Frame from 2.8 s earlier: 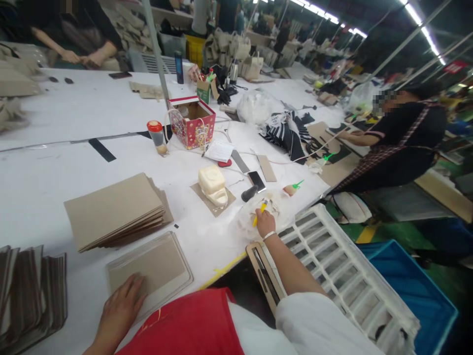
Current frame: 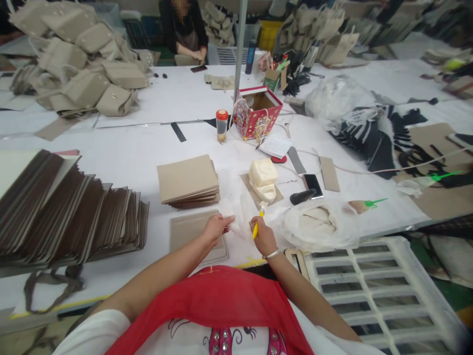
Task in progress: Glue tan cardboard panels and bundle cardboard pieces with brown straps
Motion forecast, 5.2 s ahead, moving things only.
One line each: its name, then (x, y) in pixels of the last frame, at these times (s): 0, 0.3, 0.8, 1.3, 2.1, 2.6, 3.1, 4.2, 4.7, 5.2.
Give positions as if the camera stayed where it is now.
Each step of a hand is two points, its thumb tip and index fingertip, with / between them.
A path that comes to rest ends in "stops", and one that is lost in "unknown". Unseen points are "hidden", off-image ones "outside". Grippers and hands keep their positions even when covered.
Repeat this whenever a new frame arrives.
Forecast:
yellow glue brush: (258, 223) (260, 221) (224, 229) (220, 219) (216, 211) (217, 211) (226, 209) (227, 224) (229, 207) (206, 214)
translucent white strip: (234, 219) (209, 226) (189, 235) (184, 226) (184, 216) (186, 216) (189, 219) stops
large cream rounded panel: hidden hidden outside outside outside outside outside outside outside (39, 262)
left hand: (236, 217)/(232, 220) (219, 226)/(216, 225) (190, 230)/(193, 230) (181, 233)/(179, 235) (175, 222)/(171, 228) (176, 223)/(172, 229) (163, 229)/(160, 223) (174, 239)/(170, 223) outside (35, 342)/(65, 315)
right hand: (250, 224)/(251, 223) (249, 228)/(255, 222) (216, 236)/(219, 233) (213, 222)/(215, 222) (208, 214)/(213, 210) (209, 214)/(213, 210) (218, 216)/(220, 212) (215, 226)/(218, 224) (219, 213)/(224, 206) (197, 221)/(202, 214)

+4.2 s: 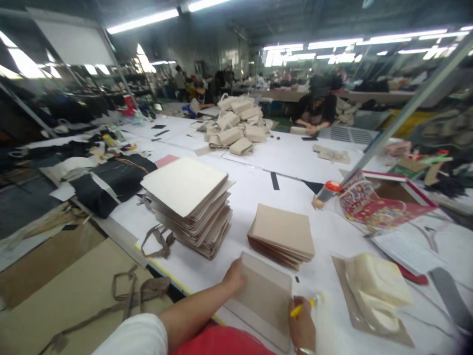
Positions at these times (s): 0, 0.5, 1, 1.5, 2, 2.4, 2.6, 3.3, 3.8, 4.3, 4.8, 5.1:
yellow glue brush: (305, 307) (337, 298) (329, 295) (297, 307) (299, 298) (373, 271) (320, 222) (335, 255) (338, 261) (344, 260) (359, 252) (355, 248)
large cream rounded panel: (185, 183) (180, 182) (215, 246) (258, 296) (256, 290) stops
tan cardboard panel: (284, 230) (284, 230) (284, 230) (284, 230) (284, 230) (284, 230) (284, 230) (278, 227) (280, 227) (274, 177) (284, 192) (270, 247)
left hand: (243, 277)/(245, 258) (174, 218)/(175, 194) (224, 312)/(252, 311) (263, 340)/(269, 334) (254, 324)/(262, 320) (288, 283)/(295, 268) (280, 246)/(287, 241) (257, 239)/(261, 227) (262, 237)/(261, 232) (255, 196)/(254, 194) (255, 193)/(253, 191) (262, 209)/(258, 211)
right hand: (289, 298)/(291, 297) (322, 296)/(324, 289) (319, 295)/(319, 288) (290, 308)/(289, 302) (291, 300)/(294, 293) (364, 267)/(357, 260) (328, 217)/(318, 218) (324, 254)/(325, 252) (327, 259)/(328, 255) (333, 258)/(335, 255) (341, 250)/(350, 247) (340, 250)/(347, 246)

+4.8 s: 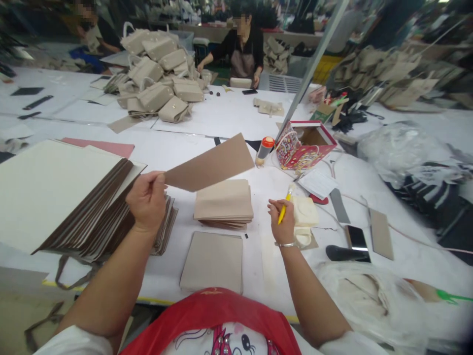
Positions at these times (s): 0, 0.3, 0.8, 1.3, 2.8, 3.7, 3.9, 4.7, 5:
yellow glue brush: (285, 205) (279, 206) (267, 199) hidden (269, 250) (261, 229) (274, 251) (272, 261) (257, 263)
tan cardboard panel: (211, 165) (208, 228) (221, 207) (221, 200) (221, 200) (221, 200) (221, 200) (227, 241) (220, 257)
left hand: (163, 179)/(165, 175) (184, 194)/(184, 195) (200, 184)/(199, 183) (223, 219)/(227, 212) (224, 220)/(223, 216) (217, 225)/(221, 225) (214, 220)/(218, 221) (187, 250)/(190, 238) (188, 262)/(189, 265)
right hand: (272, 208)/(279, 203) (268, 211)/(273, 205) (250, 204)/(259, 198) unknown

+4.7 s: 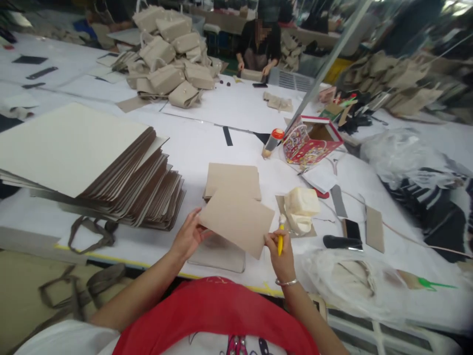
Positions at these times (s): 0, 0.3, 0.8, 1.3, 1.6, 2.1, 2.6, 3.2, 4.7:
yellow glue brush: (281, 237) (263, 242) (252, 242) (251, 240) (251, 241) (250, 239) (250, 238) (257, 235) (277, 255)
translucent white strip: (271, 250) (271, 250) (271, 250) (271, 250) (271, 250) (271, 250) (271, 250) (271, 250) (261, 240)
tan cardboard panel: (236, 221) (226, 237) (220, 238) stops
left hand: (204, 220)/(205, 212) (198, 237)/(198, 240) (195, 237)/(194, 243) (195, 238)/(193, 243) (195, 238)/(193, 243) (196, 238)/(193, 243) (195, 228)/(193, 226) (203, 239)/(205, 236) (214, 254)/(218, 244)
right hand: (267, 238)/(274, 235) (252, 244)/(257, 243) (243, 242)/(246, 242) (243, 241)/(245, 240) (245, 242)/(246, 240) (244, 242)/(246, 239) (243, 242)/(245, 238) (247, 234)/(252, 229) (274, 260)/(270, 256)

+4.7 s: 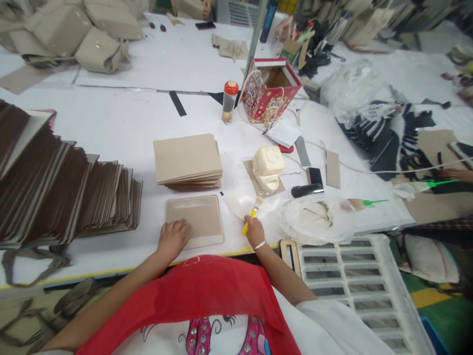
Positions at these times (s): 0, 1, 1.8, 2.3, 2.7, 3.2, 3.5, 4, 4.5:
yellow glue brush: (251, 217) (234, 219) (217, 195) (217, 195) (218, 197) (218, 197) (226, 192) (225, 206) (211, 207)
translucent white strip: (238, 207) (209, 217) (184, 201) (186, 200) (188, 201) (188, 202) (190, 201) (188, 205) (188, 205)
left hand: (188, 236)/(191, 226) (204, 212)/(197, 205) (168, 206)/(168, 212) (167, 205)/(168, 211) (168, 205)/(169, 211) (168, 205)/(169, 211) (167, 206)/(164, 209) (169, 229)/(162, 211) outside
right hand: (249, 222)/(246, 220) (222, 230)/(229, 219) (208, 199)/(213, 195) (208, 199)/(212, 194) (210, 199)/(214, 195) (210, 198)/(214, 195) (214, 198)/(220, 193) (213, 210)/(216, 200) (193, 216)/(196, 203)

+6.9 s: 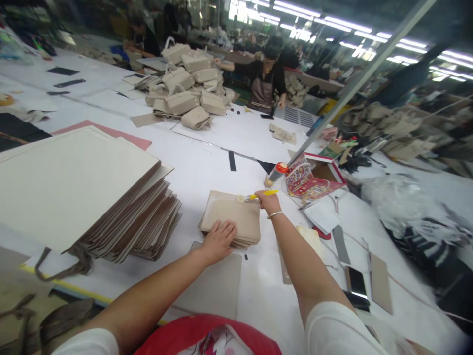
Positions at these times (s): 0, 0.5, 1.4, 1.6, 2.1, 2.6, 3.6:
yellow glue brush: (257, 195) (266, 243) (217, 241) (268, 231) (201, 270) (211, 249) (273, 326)
left hand: (233, 250)/(236, 230) (234, 250)/(236, 231) (234, 244)/(238, 231) (227, 244)/(230, 228) (200, 307)/(210, 298) (200, 307)/(208, 297) (214, 296)/(219, 286)
right hand: (255, 193)/(255, 196) (262, 245)/(258, 239) (214, 240)/(210, 235) (264, 230)/(258, 228) (193, 274)/(192, 274) (209, 246)/(209, 248) (266, 319)/(264, 306)

